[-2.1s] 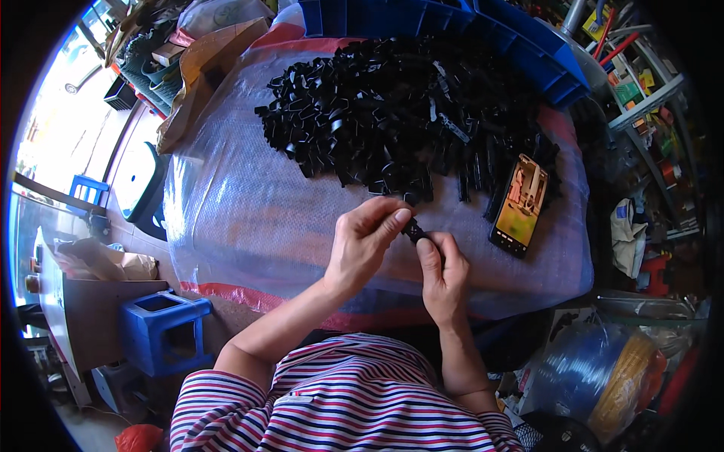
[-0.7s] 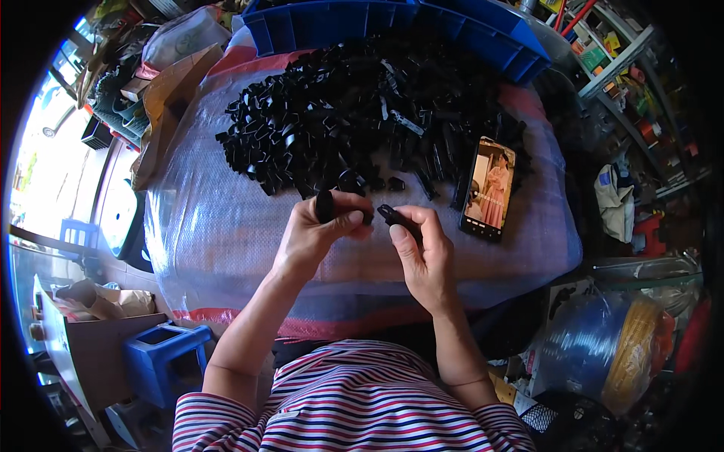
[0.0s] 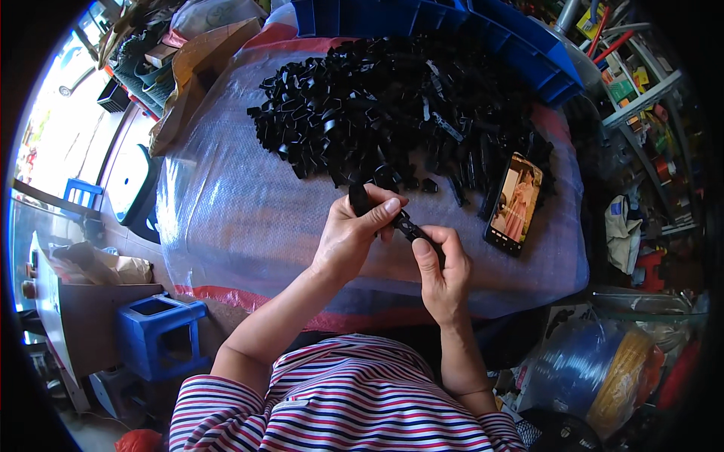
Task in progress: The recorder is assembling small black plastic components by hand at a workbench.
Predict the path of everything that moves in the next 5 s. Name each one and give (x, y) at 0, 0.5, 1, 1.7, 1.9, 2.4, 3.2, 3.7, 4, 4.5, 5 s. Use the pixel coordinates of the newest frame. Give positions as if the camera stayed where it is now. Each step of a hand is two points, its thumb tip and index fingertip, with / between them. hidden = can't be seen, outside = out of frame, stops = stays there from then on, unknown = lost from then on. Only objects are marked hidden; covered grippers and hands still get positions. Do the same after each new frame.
black plastic clip: (360, 200) (342, 211) (358, 197) (353, 209) (354, 212) (345, 204) (326, 205) (392, 212) (380, 228) (333, 191) (349, 213)
black plastic clip: (416, 235) (363, 209) (366, 208) (370, 207) (370, 209) (361, 200) hidden hidden hidden hidden hidden
black plastic clip: hidden hidden (448, 212) (420, 241) (418, 239) (426, 239) (365, 214) hidden hidden hidden hidden
black plastic clip: hidden hidden hidden hidden hidden hidden hidden hidden (446, 182) (409, 211) (412, 225)
left hand: (397, 201)/(401, 205) (369, 206)/(382, 206) (354, 197)/(363, 180) (394, 232)/(394, 223) (393, 220)/(400, 217) (388, 208)/(394, 205) (355, 203)/(377, 197) (393, 210)/(394, 196) (365, 231)/(385, 208) (375, 195)/(376, 190) (392, 226)/(395, 211)
right hand: (419, 242)/(423, 234) (388, 219)/(399, 223) (445, 218)/(456, 200) (401, 240)/(411, 221) (400, 241)/(413, 221) (426, 245)/(425, 234) (411, 204)/(413, 202) (431, 158)/(442, 157) (446, 183)/(453, 172) (406, 234)/(416, 187) (404, 232)/(413, 207)

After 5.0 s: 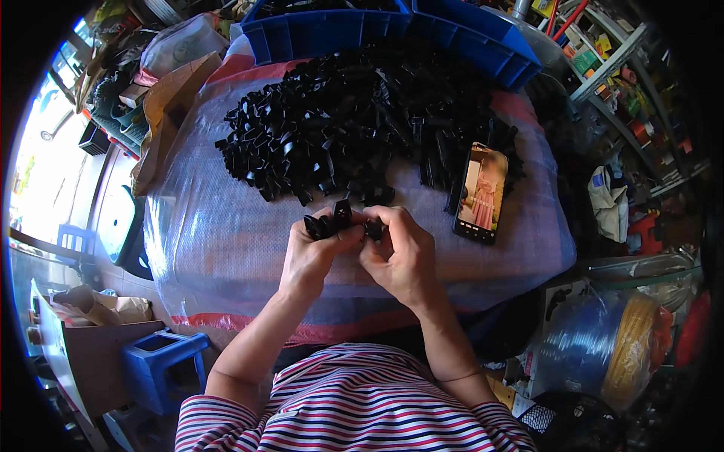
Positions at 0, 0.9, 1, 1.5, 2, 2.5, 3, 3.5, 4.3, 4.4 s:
black plastic clip: (374, 229) (387, 253) (390, 254) (382, 252) (378, 253) (376, 251) (388, 248) (377, 244) (341, 225) (337, 224)
left hand: (356, 234)/(359, 219) (352, 223)/(350, 220) (351, 216)/(352, 215) (355, 215)/(354, 212) (354, 218)/(352, 211) (352, 217)/(351, 212) (361, 221)/(356, 215) (359, 236)/(355, 221) (318, 208)/(339, 197) (317, 205)/(336, 195)
right hand: (369, 238)/(372, 213) (379, 260)/(386, 251) (386, 265)/(390, 258) (376, 259)/(379, 240) (368, 262)/(376, 243) (371, 261)/(377, 244) (392, 255)/(392, 248) (372, 246)/(376, 247) (418, 171)/(426, 162) (404, 183)/(412, 174)

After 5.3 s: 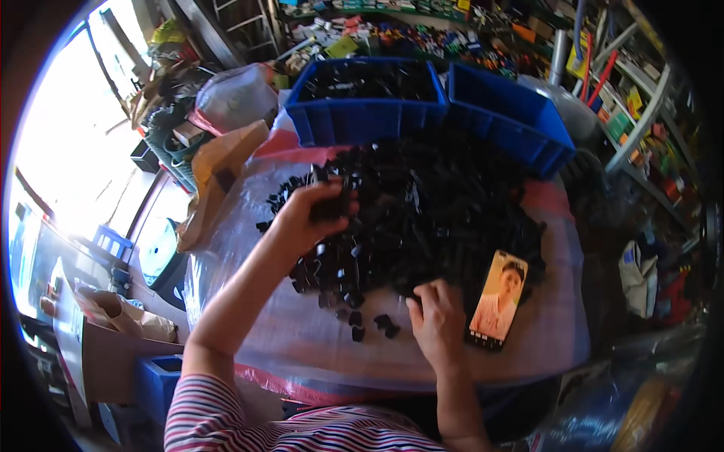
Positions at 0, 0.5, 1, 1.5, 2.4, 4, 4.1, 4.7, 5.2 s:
black plastic clip: (329, 208) (356, 48) hidden hidden hidden hidden hidden hidden hidden
black plastic clip: hidden hidden hidden (388, 317) (381, 342) (359, 346) (361, 349) (341, 334) (341, 325)
black plastic clip: hidden hidden hidden hidden hidden (399, 335) (398, 337) (402, 349) (388, 354)
left hand: (331, 192)/(341, 182) (351, 29)/(352, 31) (302, 112)/(312, 105) (339, 315)/(343, 307) (356, 306)/(362, 308) (360, 341)/(358, 322) (362, 344)/(360, 323) (367, 343)/(371, 308) (372, 333)/(376, 332)
right hand: (413, 301)/(419, 293) (404, 310)/(410, 300) (404, 301)/(411, 293) (393, 328)/(402, 320) (388, 349)/(389, 333) (402, 337)/(411, 327) (400, 340)/(408, 332) (386, 356)/(400, 330) (370, 357)/(382, 338)

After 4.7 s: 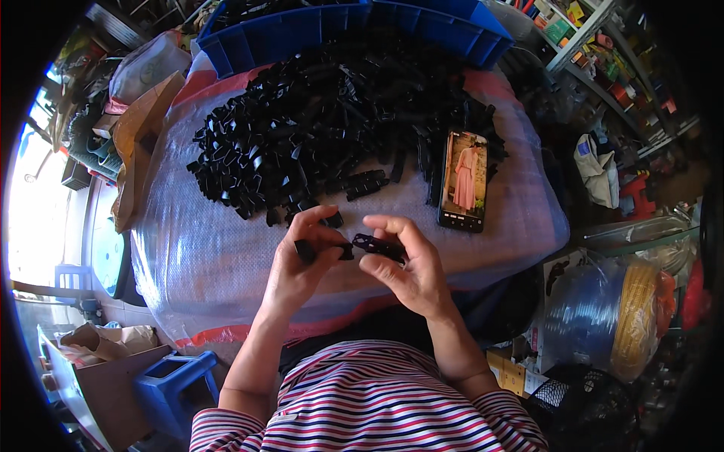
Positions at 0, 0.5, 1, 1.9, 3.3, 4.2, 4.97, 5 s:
black plastic clip: (305, 251) (303, 239) (302, 234) (232, 226) (299, 230) (297, 225) (299, 239) (299, 239)
black plastic clip: (379, 246) (365, 258) (366, 246) (248, 219) (313, 225) (308, 220) (312, 230) (312, 230)
black plastic clip: (368, 188) (368, 188) (368, 188) (372, 198) (359, 252) (373, 249) (361, 252) (361, 252)
left hand: (337, 254)/(331, 212) (340, 238)/(344, 237) (338, 227)/(343, 226) (268, 222)/(276, 212) (340, 231)/(343, 213) (337, 222)/(338, 221) (342, 233)/(338, 228) (342, 233)/(338, 228)
right hand: (363, 259)/(370, 226) (346, 268)/(353, 239) (370, 254)/(372, 238) (372, 202)/(375, 191) (352, 253)/(356, 235) (380, 254)/(379, 243) (374, 255)/(374, 251) (375, 255)/(375, 251)

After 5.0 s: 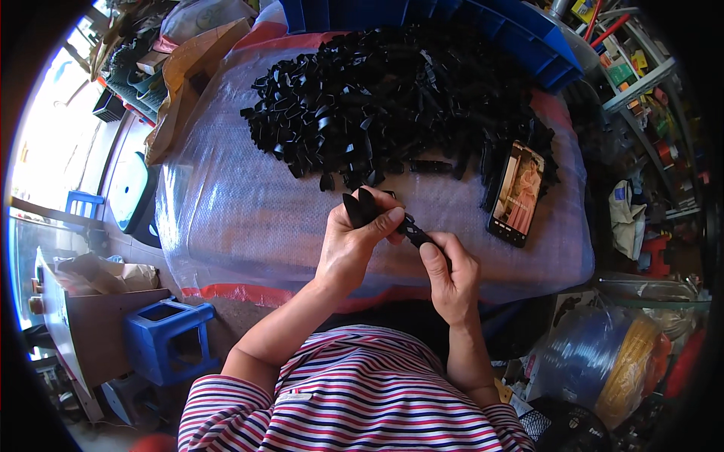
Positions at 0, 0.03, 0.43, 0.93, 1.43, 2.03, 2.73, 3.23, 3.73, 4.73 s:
black plastic clip: (354, 210) (354, 210) (346, 221) (271, 191) (327, 197) (339, 202) (342, 212) (353, 213) (343, 202) (329, 221)
black plastic clip: (421, 238) (421, 238) (393, 216) hidden hidden hidden hidden hidden hidden hidden
black plastic clip: (431, 166) (431, 166) (431, 166) (425, 182) (439, 219) (411, 227) (429, 243) (437, 249) (444, 242) (409, 213)
left hand: (400, 214)/(396, 208) (401, 214)/(396, 209) (391, 215)/(393, 208) (310, 187)/(304, 172) (327, 202)/(336, 183) (342, 202)/(347, 185) (399, 222)/(396, 209) (404, 222)/(400, 212) (396, 202)/(393, 201) (382, 217)/(380, 204)
right hand: (427, 244)/(425, 240) (427, 244)/(425, 241) (406, 225)/(407, 228) (436, 191)/(436, 184) (429, 220)/(437, 206) (414, 234)/(418, 219) (404, 238)/(422, 220) (409, 241)/(424, 228) (429, 248)/(434, 225) (404, 222)/(412, 211)

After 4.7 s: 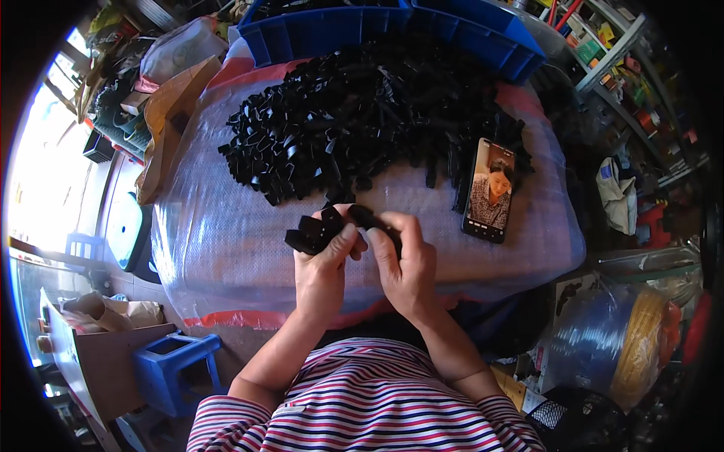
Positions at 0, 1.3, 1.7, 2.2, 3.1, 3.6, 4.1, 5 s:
black plastic clip: hidden hidden (411, 189) (399, 217) (394, 215) stops
left hand: (351, 231)/(349, 219) (266, 25)/(267, 13) (284, 104)/(293, 88) (320, 209)/(322, 189) (318, 206)/(318, 184) (297, 198)/(298, 180) (312, 208)/(311, 184) (309, 201)/(311, 186)
right hand: (373, 233)/(381, 221) (404, 207)/(402, 193) (421, 190)/(408, 175) (412, 220)/(403, 204) stops

